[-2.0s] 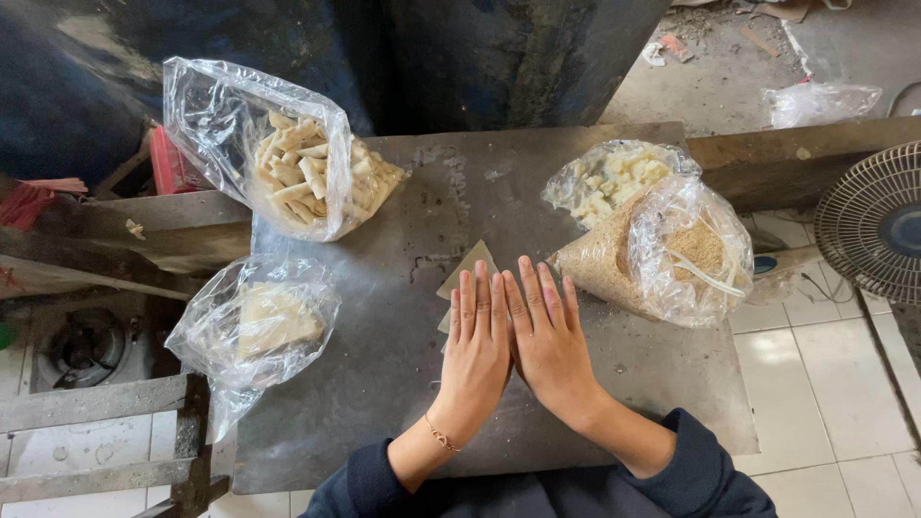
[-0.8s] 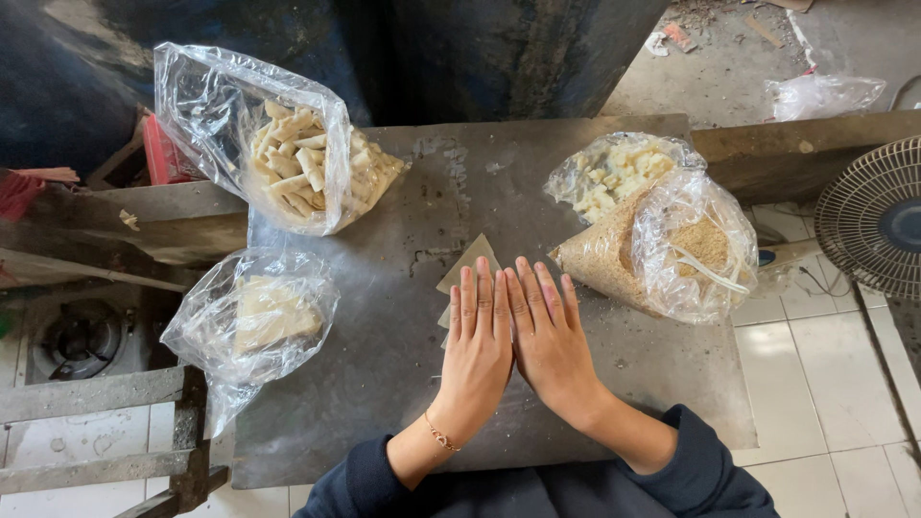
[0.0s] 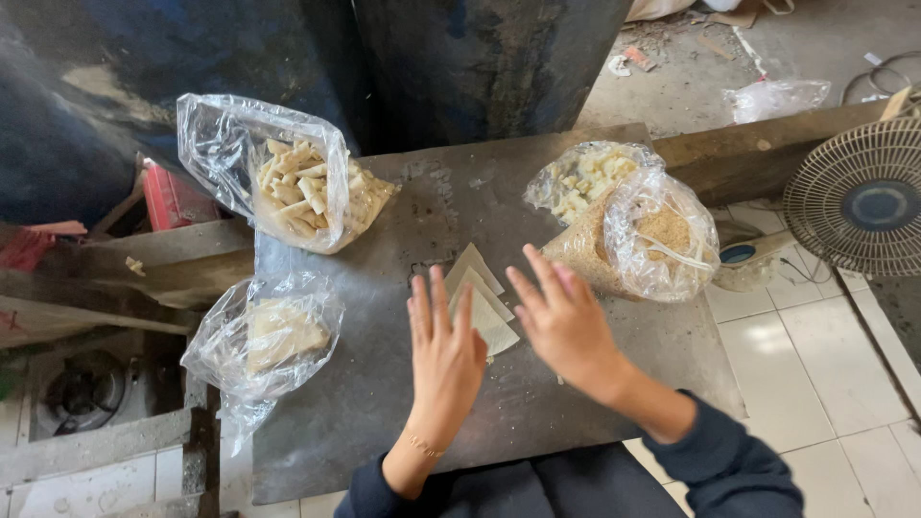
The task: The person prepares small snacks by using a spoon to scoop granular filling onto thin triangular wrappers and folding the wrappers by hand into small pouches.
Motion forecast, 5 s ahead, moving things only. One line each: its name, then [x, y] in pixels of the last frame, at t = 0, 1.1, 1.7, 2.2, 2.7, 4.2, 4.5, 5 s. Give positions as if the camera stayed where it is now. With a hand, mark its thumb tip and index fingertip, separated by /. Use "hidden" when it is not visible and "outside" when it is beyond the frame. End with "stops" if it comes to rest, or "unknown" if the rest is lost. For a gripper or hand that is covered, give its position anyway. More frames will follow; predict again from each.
left hand: [467, 331]/[461, 282] [471, 374]/[461, 336] [463, 365]/[453, 328] [474, 367]/[464, 312] [471, 360]/[456, 309] stops
right hand: [514, 308]/[508, 267] [580, 185]/[573, 176] [581, 183]/[578, 188] [606, 187]/[586, 174] [614, 185]/[580, 191] [518, 305]/[491, 276] [515, 316]/[476, 294] [523, 320]/[469, 301]

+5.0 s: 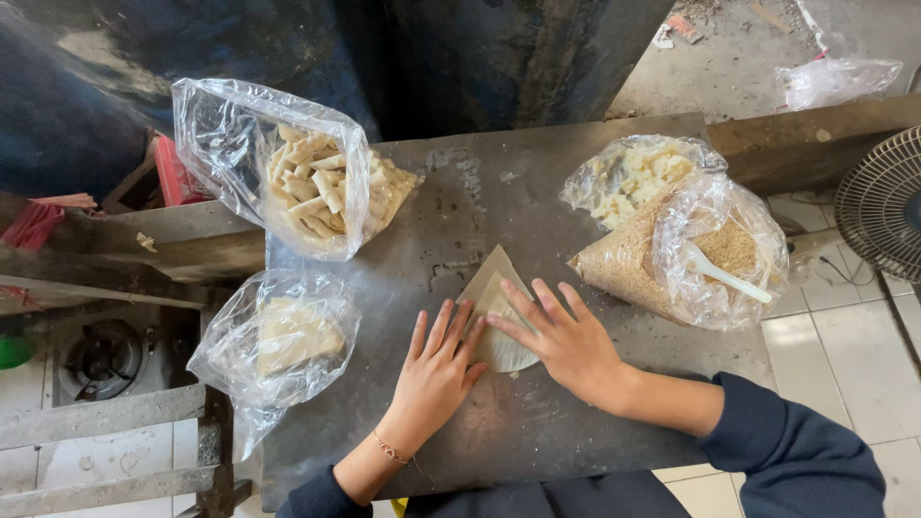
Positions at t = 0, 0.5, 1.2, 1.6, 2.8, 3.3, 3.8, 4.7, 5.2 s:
thin triangular wrapper: [494, 266] [494, 266] [494, 266] [488, 276] [487, 282] [482, 276] stops
right hand: [546, 331]/[489, 310] [552, 330]/[487, 313] [556, 298]/[495, 279] [532, 301]/[487, 274] [546, 285]/[490, 257] [515, 288]/[480, 262] [478, 273]/[466, 238] [523, 271]/[476, 252] [529, 259]/[476, 238]

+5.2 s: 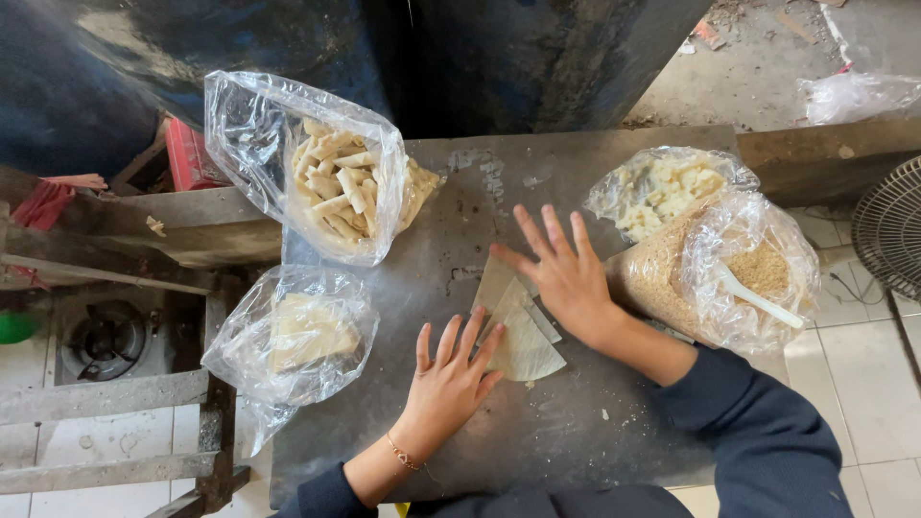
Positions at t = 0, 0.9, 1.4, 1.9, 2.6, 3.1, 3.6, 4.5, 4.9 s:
white plastic spoon: [754, 298] [754, 298] [754, 298] [741, 284] [735, 241] [769, 294] [734, 244] [556, 367] [533, 363]
left hand: [498, 372]/[498, 328] [498, 373]/[496, 328] [496, 373]/[496, 327] [487, 375]/[485, 342] [475, 384]/[489, 370] [479, 374]/[492, 364] [478, 373]/[493, 361] [484, 374]/[499, 366] [482, 376]/[502, 368]
right hand: [545, 265]/[493, 242] [545, 266]/[494, 242] [545, 257]/[506, 223] [768, 309]/[782, 277] [755, 275]/[749, 251] [807, 340]/[814, 333] [764, 280]/[759, 259] [600, 407]/[588, 387] [588, 414]/[565, 394]

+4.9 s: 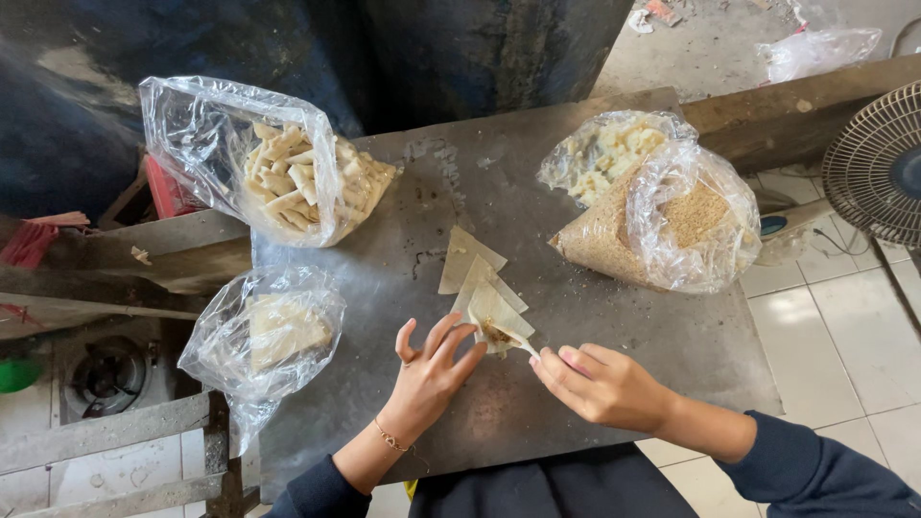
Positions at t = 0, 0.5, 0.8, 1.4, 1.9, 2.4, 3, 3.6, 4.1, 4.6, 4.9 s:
white plastic spoon: [507, 337] [597, 286] [695, 222] [701, 237] stops
thin triangular wrapper: [494, 319] [496, 321] [498, 319] [494, 317] [488, 312] [484, 303] [483, 300] [480, 295] stops
left hand: [462, 357]/[480, 347] [475, 358]/[487, 328] [476, 360]/[491, 335] [475, 359]/[487, 337] [480, 351]/[481, 339] [479, 323]/[479, 309] [479, 333]/[487, 315] [471, 331]/[481, 308] [472, 333]/[480, 305] [473, 325]/[476, 296] [472, 319]/[475, 290]
right hand: [563, 378]/[538, 362] [644, 315]/[639, 305] [738, 260]/[736, 233] [542, 356]/[526, 324] [511, 364]/[496, 333] [502, 318]/[506, 309] [500, 326]/[494, 312] [509, 319]/[494, 307] [506, 315]/[491, 297] stops

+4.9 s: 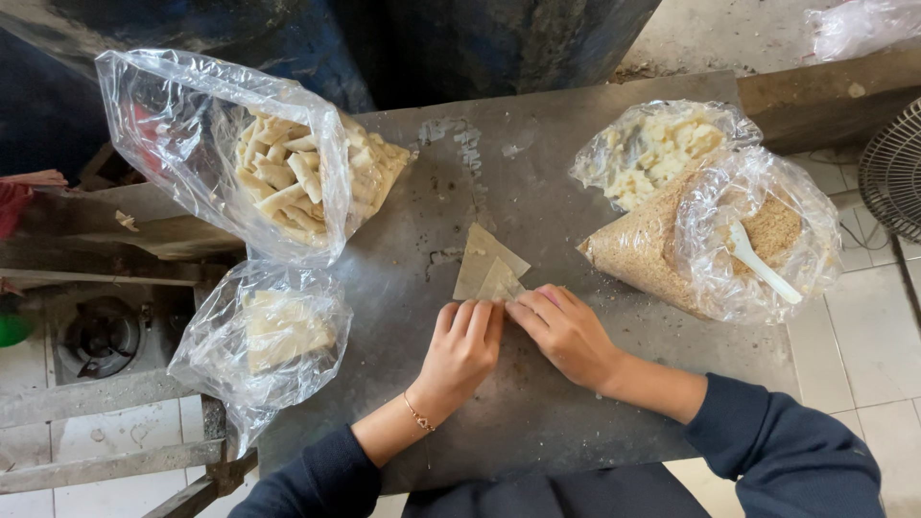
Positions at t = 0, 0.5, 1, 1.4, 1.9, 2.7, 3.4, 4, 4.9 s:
white plastic spoon: [760, 263] [760, 263] [760, 263] [760, 263] [760, 263] [760, 263] [760, 263] [736, 216] [584, 352]
thin triangular wrapper: [504, 302] [504, 298] [508, 305] [507, 303] [508, 304] [299, 195] hidden hidden hidden
thin triangular wrapper: [499, 278] [499, 278] [499, 278] [499, 278] [499, 278] [499, 278] [513, 314] [533, 352] [526, 348]
left hand: [488, 328]/[494, 297] [486, 324]/[497, 287] [489, 334]/[500, 308] [495, 323]/[497, 299] [498, 323]/[503, 289] [305, 224]/[281, 214] [470, 338]/[487, 327] [500, 392]/[509, 369] [487, 380]/[488, 369]
right hand: [529, 327]/[511, 300] [526, 317]/[512, 293] [526, 326]/[514, 302] [526, 323]/[516, 301] [521, 304]/[518, 279] [537, 311]/[539, 293] [771, 288]/[790, 267] [763, 237]/[762, 221] [643, 378]/[634, 365]

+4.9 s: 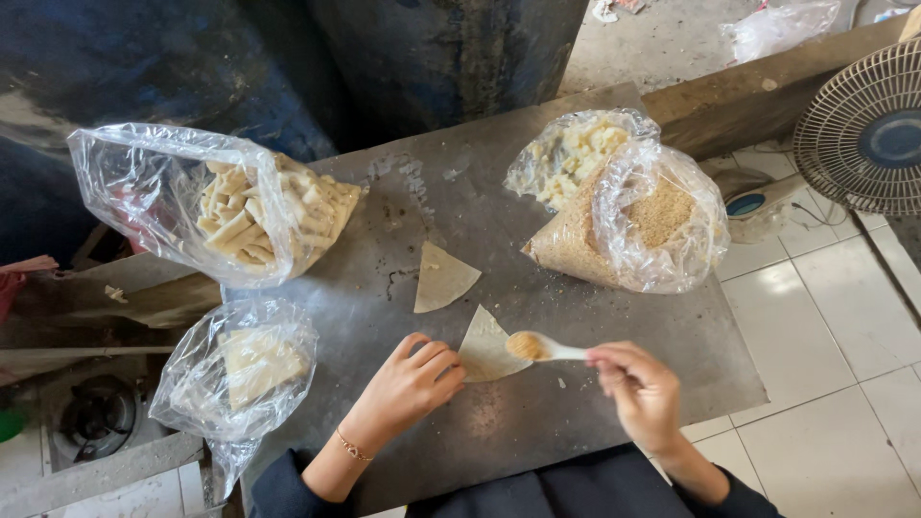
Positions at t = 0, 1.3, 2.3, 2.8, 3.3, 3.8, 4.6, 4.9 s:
white plastic spoon: [547, 348] [697, 237] [680, 239] stops
thin triangular wrapper: [488, 350] [495, 346] [487, 340] [486, 337] [487, 340] [483, 330] stops
left hand: [458, 387]/[456, 376] [475, 380]/[494, 360] [479, 379]/[483, 362] [473, 385]/[481, 367] [483, 370]/[481, 358] [479, 376]/[489, 351] [481, 367]/[480, 348] [472, 366]/[475, 344]
right hand: [603, 364]/[592, 353] [748, 280]/[745, 270] [539, 385]/[523, 363] [524, 387]/[500, 362] [504, 366]/[498, 357] [498, 349]/[495, 337] [509, 354]/[496, 342] [510, 360]/[494, 339]

